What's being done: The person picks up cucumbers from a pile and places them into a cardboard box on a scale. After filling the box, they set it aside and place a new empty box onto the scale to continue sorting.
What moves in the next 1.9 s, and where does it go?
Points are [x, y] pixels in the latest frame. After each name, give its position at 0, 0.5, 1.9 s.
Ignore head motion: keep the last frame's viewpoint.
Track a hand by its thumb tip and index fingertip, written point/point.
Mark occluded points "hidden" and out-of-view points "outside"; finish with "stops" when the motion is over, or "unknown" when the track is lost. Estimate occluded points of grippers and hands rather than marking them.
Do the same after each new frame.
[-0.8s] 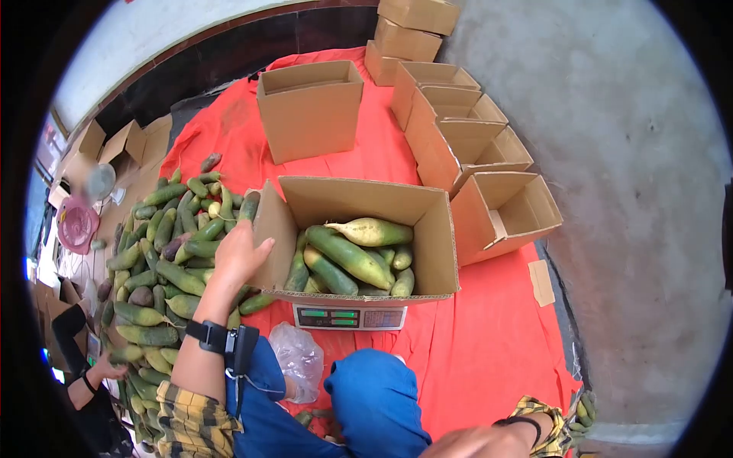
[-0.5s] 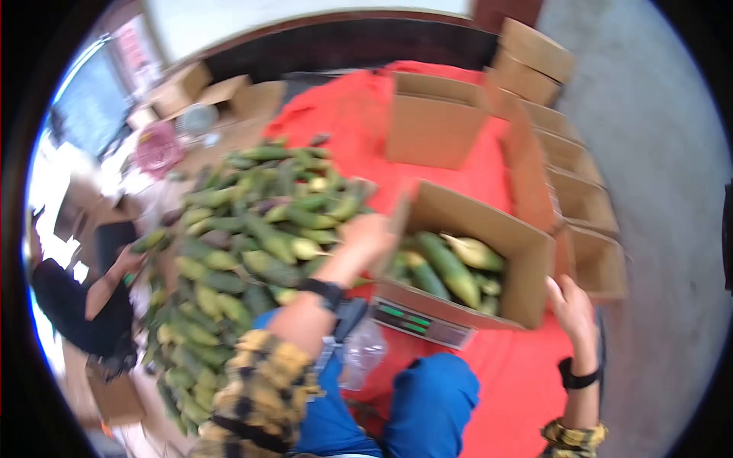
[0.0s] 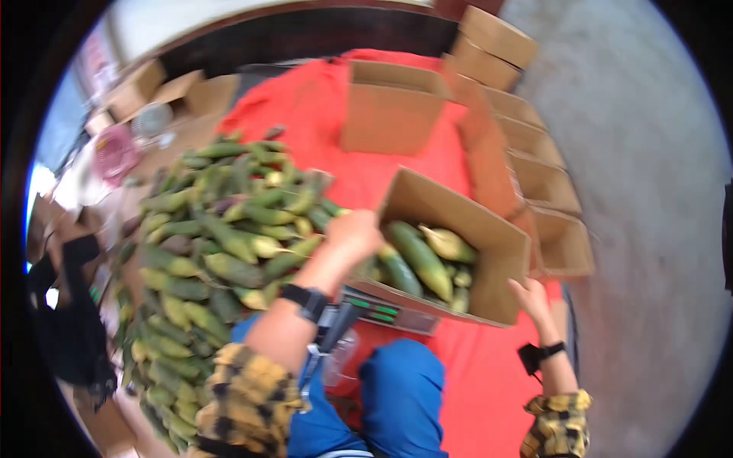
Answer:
cardboard box filled with green vegetables: [441, 250] [503, 433] hidden
empty open cardboard box: [555, 243] [555, 243] [535, 277]
left hand: [374, 236]/[368, 235] [498, 423]/[494, 419] [468, 339]/[464, 334]
right hand: [512, 283]/[513, 284] outside [538, 295]/[541, 295]

